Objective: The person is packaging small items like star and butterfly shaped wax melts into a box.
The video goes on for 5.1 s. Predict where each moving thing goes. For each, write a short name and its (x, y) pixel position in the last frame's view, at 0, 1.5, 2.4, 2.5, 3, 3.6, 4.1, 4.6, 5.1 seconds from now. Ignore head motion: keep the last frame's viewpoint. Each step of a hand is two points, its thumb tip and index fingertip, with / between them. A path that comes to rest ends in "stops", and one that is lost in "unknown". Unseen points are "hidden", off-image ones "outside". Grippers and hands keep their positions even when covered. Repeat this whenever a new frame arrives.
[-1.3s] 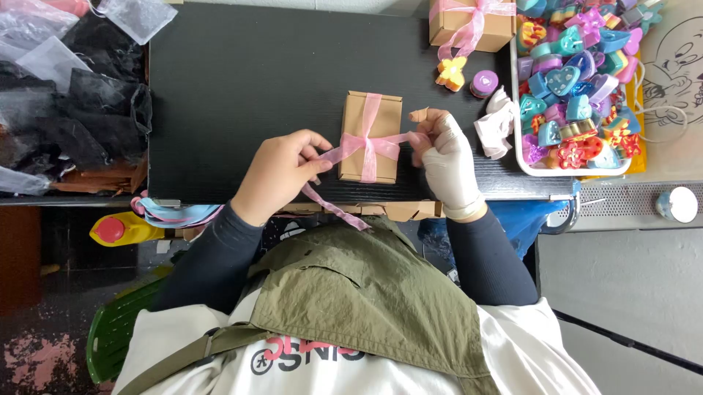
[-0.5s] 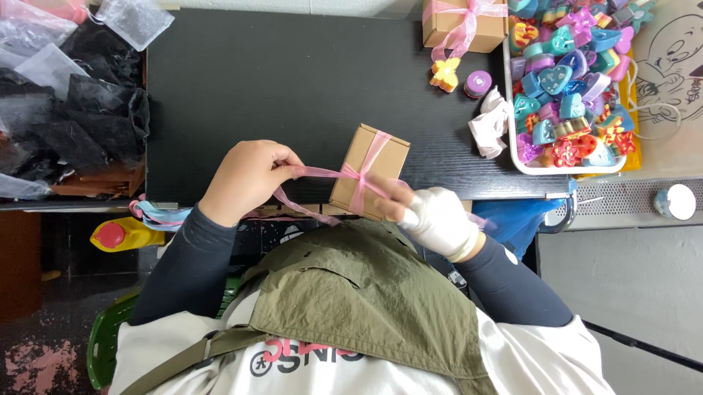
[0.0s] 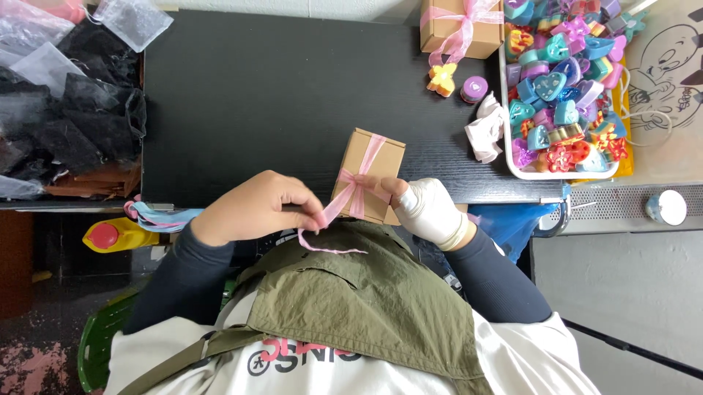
sheer pink ribbon: (356, 182) (367, 193) (385, 193) (383, 194) (381, 194) (372, 189) (376, 188) (368, 184) (374, 179)
left hand: (315, 228)/(324, 222) (363, 187)/(357, 184) (393, 200)/(355, 121) (382, 187)/(388, 154) (373, 185)/(381, 181) (368, 183)/(378, 182) (374, 186)/(369, 147) (331, 181)/(308, 150) (357, 199)/(371, 194)
right hand: (387, 195)/(372, 174) (404, 181)/(406, 154) (374, 210)/(378, 193) (368, 232)/(369, 219) (395, 208)/(423, 186) (388, 178)/(418, 162) (377, 197)/(409, 175) (414, 186)/(436, 168) (433, 137)/(456, 119)

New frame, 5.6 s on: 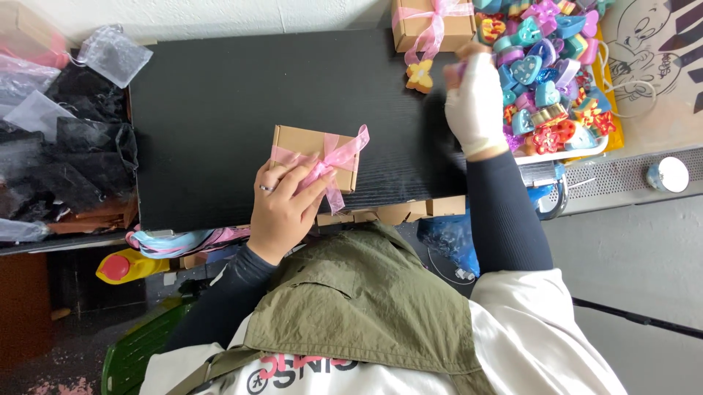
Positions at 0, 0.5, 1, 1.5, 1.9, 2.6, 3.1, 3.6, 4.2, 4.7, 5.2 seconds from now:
closed cardboard gift box: (315, 160) (316, 116) (351, 16) (364, 33) stops
sheer pink ribbon: (327, 162) (332, 117) (377, 10) (403, 25) stops
round purple and red wax melt: (460, 72) (442, 137) (444, 163) (451, 164) (460, 162) hidden hidden hidden hidden hidden hidden
yellow and red butterfly wax melt: (418, 76) (418, 76) (418, 76) (429, 78) (423, 86) (404, 132) (410, 153) (594, 93) (590, 95) (584, 100) (584, 100)
left hand: (319, 192)/(333, 174) (336, 178)/(332, 128) (393, 89)/(387, 28) (439, 103)/(426, 61) (425, 93)/(418, 54) (392, 104)/(416, 120) (398, 117)/(427, 132) (399, 109)/(422, 114) (354, 142)/(363, 128) (313, 163)/(316, 159) (324, 168)/(325, 165)
right hand: (450, 73)/(461, 56) (451, 139)/(465, 98) (424, 182)/(458, 138) (428, 180)/(468, 146) (442, 179)/(480, 151) (569, 51)/(618, 31) (398, 169)/(408, 137) (573, 92)/(623, 73) (571, 89)/(615, 69) (447, 210)/(459, 209) (444, 210)/(488, 188)

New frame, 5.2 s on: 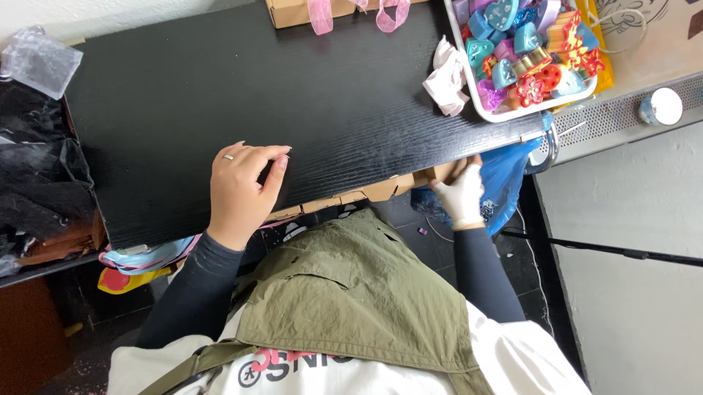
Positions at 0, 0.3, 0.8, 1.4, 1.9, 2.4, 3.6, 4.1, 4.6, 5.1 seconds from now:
cardboard box with hinged lid: (445, 172) (468, 202) (447, 141) (298, 111) stops
bunch of dark shredded paper: hidden hidden hidden hidden hidden hidden (445, 210) (432, 203) (456, 197) (460, 210)
left hand: (284, 156)/(285, 153) (290, 158)/(291, 154) (337, 237)/(376, 218) (285, 152)/(266, 115) (387, 234)/(389, 240) (412, 228)/(402, 218) (413, 216)/(408, 193) (419, 221)/(413, 206) (417, 216)/(401, 210) (428, 227)/(427, 193)
right hand: (431, 180)/(475, 151) (474, 233)/(494, 177) (419, 245)/(413, 169) (476, 176)/(496, 181) (434, 197)/(427, 200) (426, 203)/(417, 195) (440, 205)/(478, 189) (425, 220)/(444, 183) (463, 196)/(484, 174) (488, 200)/(480, 179)

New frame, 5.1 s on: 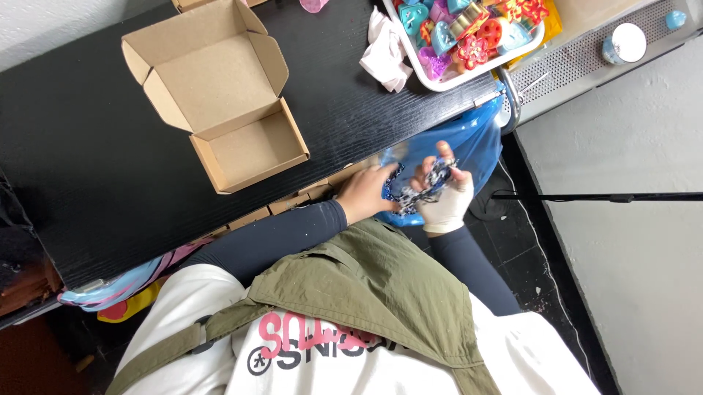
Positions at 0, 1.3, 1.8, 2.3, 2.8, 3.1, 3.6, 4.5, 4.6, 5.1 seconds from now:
bunch of dark shredded paper: (428, 182) (406, 190) (437, 183) (500, 172) (496, 157) (470, 151) (385, 192) (271, 182) (232, 190) hidden
left hand: (402, 206)/(396, 171) (409, 212)/(400, 180) (400, 198)/(395, 200) (391, 207)/(386, 199) (391, 205)/(402, 186) (394, 204)/(398, 187) (362, 155)/(408, 175) (239, 153)/(280, 134) (172, 158)/(218, 99) (187, 159)/(225, 107)
right hand: (454, 167)/(443, 146) (412, 201)/(407, 169) (449, 176)/(429, 145) (488, 168)/(500, 126) (480, 142)/(481, 123) (496, 170)/(474, 118) (380, 183)/(380, 179) (260, 159)/(228, 137) (259, 238)/(228, 209) (236, 184)/(200, 172)

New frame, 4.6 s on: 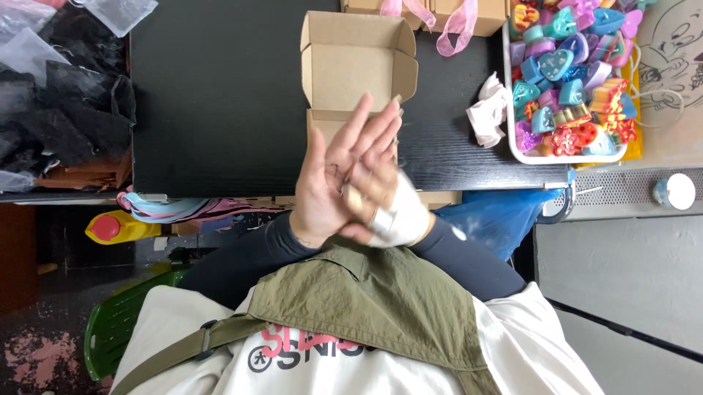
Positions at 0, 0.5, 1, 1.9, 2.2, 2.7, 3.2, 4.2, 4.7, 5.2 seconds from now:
cardboard box with hinged lid: (355, 105) (355, 105) (355, 105) (355, 105) (355, 105) (355, 105) (349, 100) (357, 116) (360, 119) (362, 117)
bunch of dark shredded paper: (350, 178) hidden hidden (339, 174) (359, 164) (343, 154) (365, 127) (354, 149) stops
left hand: (320, 131)/(377, 100) (325, 136)/(372, 107) (334, 142)/(381, 133) (325, 147)/(345, 138) (352, 140)/(384, 118) (311, 144)/(339, 136) (363, 129)/(374, 112) (339, 214)/(341, 163) (334, 211)/(320, 167) (342, 206)/(325, 165)
right hand: (342, 227)/(344, 193) (344, 173)/(333, 152) (332, 178)/(321, 143) (445, 178)/(451, 167) (359, 173)/(347, 149) (318, 232)/(325, 160) (392, 163)/(398, 141) (366, 205)/(376, 145) (371, 209)/(364, 139) (355, 216)/(348, 152)

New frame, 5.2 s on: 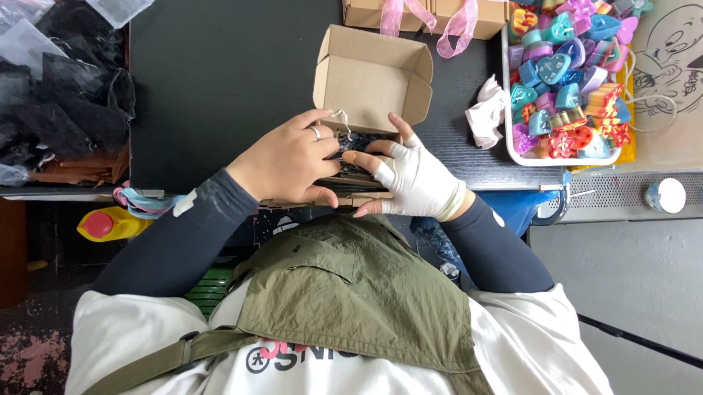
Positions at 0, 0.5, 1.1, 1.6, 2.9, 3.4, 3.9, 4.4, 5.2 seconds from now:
yellow and red butterfly wax melt: (603, 103) (603, 103) (603, 103) (603, 103) (603, 103) (603, 103) (603, 103) (639, 89) (408, 217)
crumpled white tissue: (487, 113) (487, 113) (487, 113) (487, 113) (487, 111) (457, 121) hidden hidden (461, 211)
left hand: (344, 211)/(326, 169) (355, 205)/(343, 159) (368, 204)/(352, 161) (357, 194)/(336, 166) (299, 150)/(312, 129) (317, 163)/(321, 135) (307, 146)/(316, 122) (308, 139)/(311, 118) (390, 235)/(419, 196)
right hand: (357, 221)/(351, 157) (356, 209)/(357, 149) (357, 201)/(364, 150) (365, 194)/(373, 151) (447, 137)/(458, 107) (453, 130)/(459, 107) (606, 102)/(656, 91) (604, 104)/(688, 78) (417, 259)/(410, 190)

